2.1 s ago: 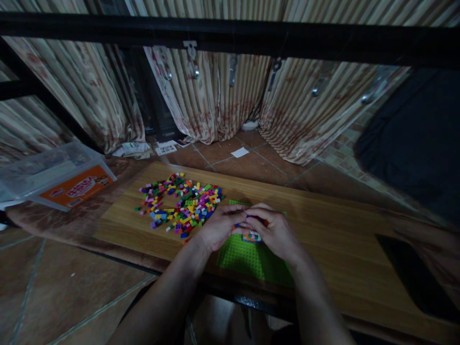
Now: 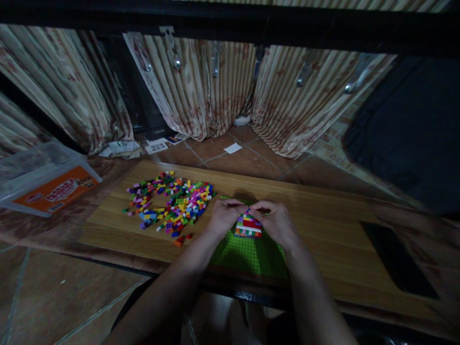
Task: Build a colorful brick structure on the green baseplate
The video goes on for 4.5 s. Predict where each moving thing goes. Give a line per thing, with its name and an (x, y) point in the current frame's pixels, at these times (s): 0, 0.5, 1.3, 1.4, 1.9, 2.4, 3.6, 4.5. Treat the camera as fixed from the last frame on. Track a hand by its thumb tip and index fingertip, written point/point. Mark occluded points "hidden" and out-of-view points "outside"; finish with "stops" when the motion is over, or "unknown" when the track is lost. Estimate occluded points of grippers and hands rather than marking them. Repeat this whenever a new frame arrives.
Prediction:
blue brick: hidden (227, 202) (259, 201) (264, 203) (259, 211) (258, 210) (257, 211) hidden
small orange brick: hidden (225, 210) (224, 209) (223, 207) hidden hidden hidden (237, 210)
left hand: (248, 209)/(249, 210) (218, 181)/(236, 189) (225, 186)/(237, 192) (229, 191)/(233, 195) (249, 204)/(250, 206) (256, 209)/(255, 214) (258, 210)/(257, 212) (226, 182)/(251, 188)
right hand: (251, 211)/(247, 211) (267, 199)/(262, 195) (261, 205)/(256, 203) (265, 206)/(263, 204) (260, 214)/(257, 209) (259, 214)/(257, 211) (260, 210)/(257, 212) (238, 214)/(233, 213)

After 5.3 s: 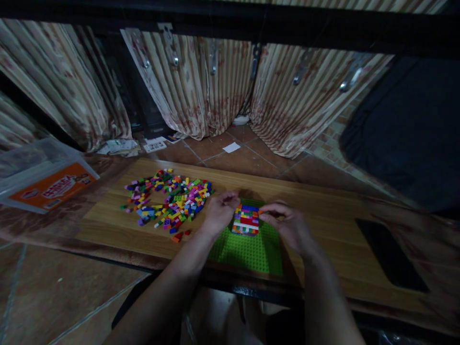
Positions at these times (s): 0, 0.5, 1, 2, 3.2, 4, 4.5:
left hand: (240, 200)/(242, 198) (243, 204)/(246, 201) (243, 207)/(248, 205) (248, 210)/(253, 206) (248, 209)/(251, 206) (201, 197)/(204, 191) (203, 196)/(203, 189)
right hand: (260, 215)/(259, 213) (256, 216)/(258, 211) (254, 216)/(252, 210) (254, 215)/(260, 216) (266, 203)/(266, 213) (257, 205)/(261, 218) (259, 201)/(261, 211)

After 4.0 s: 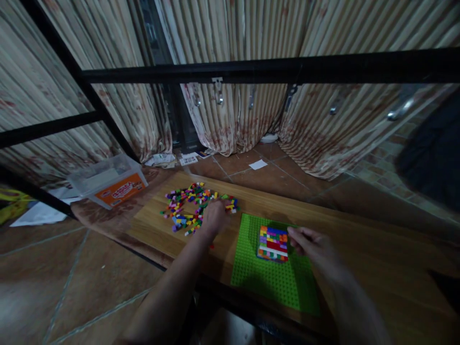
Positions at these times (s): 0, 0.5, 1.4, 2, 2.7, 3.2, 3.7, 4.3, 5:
small white brick: hidden hidden (283, 216) (280, 218) (282, 221) (286, 226) (277, 228) (284, 233) (281, 235)
left hand: (228, 212)/(231, 206) (230, 211)/(231, 204) (277, 228)/(276, 210) (278, 223)/(277, 219) (281, 227)/(277, 224) (275, 218)/(268, 231) (279, 228)/(275, 235) (264, 226)/(271, 229) (264, 227)/(270, 230)
right hand: (287, 229)/(291, 244) (290, 224)/(292, 236) (285, 219)/(279, 218) (283, 218)/(276, 217) (283, 224)/(278, 225) (286, 230)/(282, 230) (278, 231)/(272, 230) (287, 236)/(279, 235) (284, 235)/(278, 235)

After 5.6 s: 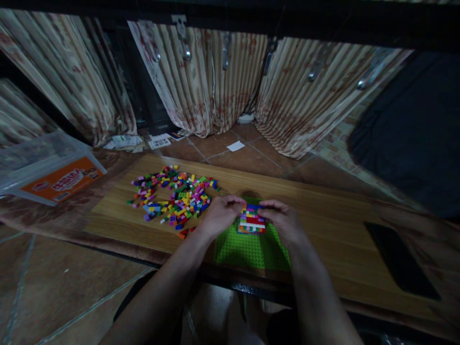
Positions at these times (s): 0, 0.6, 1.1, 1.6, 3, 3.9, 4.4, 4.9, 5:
yellow and purple brick cluster: hidden hidden hidden hidden (227, 204) (243, 207) (250, 198) stops
left hand: (243, 207)/(248, 207) (249, 203)/(250, 203) (258, 209)/(258, 203) (253, 204)/(254, 197) (234, 192)/(241, 186) (248, 195)/(254, 183) (253, 199)/(258, 186) (257, 202)/(256, 201) (259, 202)/(255, 202)
right hand: (257, 210)/(259, 204) (272, 201)/(272, 197) (256, 209)/(251, 208) (267, 206)/(263, 206) (258, 212)/(260, 209) (249, 211)/(245, 205) (253, 208)/(248, 203) (258, 202)/(254, 201) (256, 203)/(253, 203)

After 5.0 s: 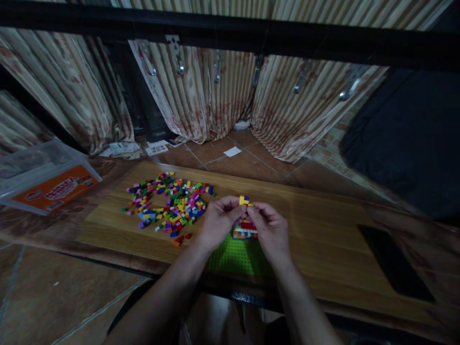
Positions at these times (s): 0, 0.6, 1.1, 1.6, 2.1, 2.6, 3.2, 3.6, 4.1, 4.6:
yellow and purple brick cluster: (244, 200) (236, 197) (229, 210) stops
small yellow brick: (249, 205) (257, 205) (257, 206) (256, 208) (256, 209) (251, 216) hidden hidden hidden hidden
left hand: (252, 208)/(249, 208) (241, 204)/(240, 203) (254, 210)/(250, 218) (247, 213)/(242, 224) (243, 207)/(244, 215) (238, 209)/(241, 215) (238, 210)/(242, 215) (240, 210)/(242, 216) (239, 211)/(242, 218) (248, 209)/(244, 219)
right hand: (250, 209)/(248, 209) (257, 209)/(254, 208) (252, 214)/(245, 212) (246, 218)/(246, 218) (260, 212)/(257, 211) (254, 216)/(250, 216) (254, 212)/(255, 206) (250, 212)/(250, 209) (250, 212)/(249, 210) (248, 216)/(241, 208)

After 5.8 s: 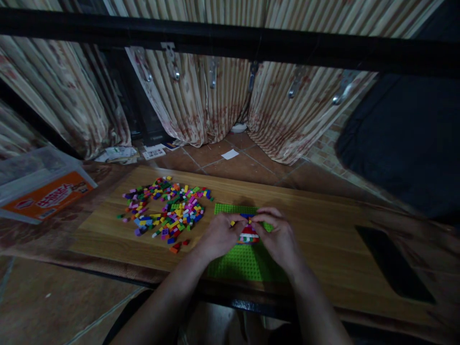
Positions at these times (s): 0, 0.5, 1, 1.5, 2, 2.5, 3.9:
yellow and purple brick cluster: (234, 222) (235, 225) (234, 224) (234, 222) (248, 212) (245, 212) (229, 208)
left hand: (245, 222)/(253, 227) (246, 223)/(254, 227) (247, 222)/(251, 232) (234, 195)/(248, 218) (246, 208)/(248, 212) (250, 218)/(248, 221) (233, 210)/(237, 208)
right hand: (255, 222)/(250, 223) (252, 217)/(250, 213) (250, 218)/(248, 214) (248, 222)/(241, 211) (252, 217)/(251, 215) (252, 217)/(248, 216) (248, 219)/(247, 216)

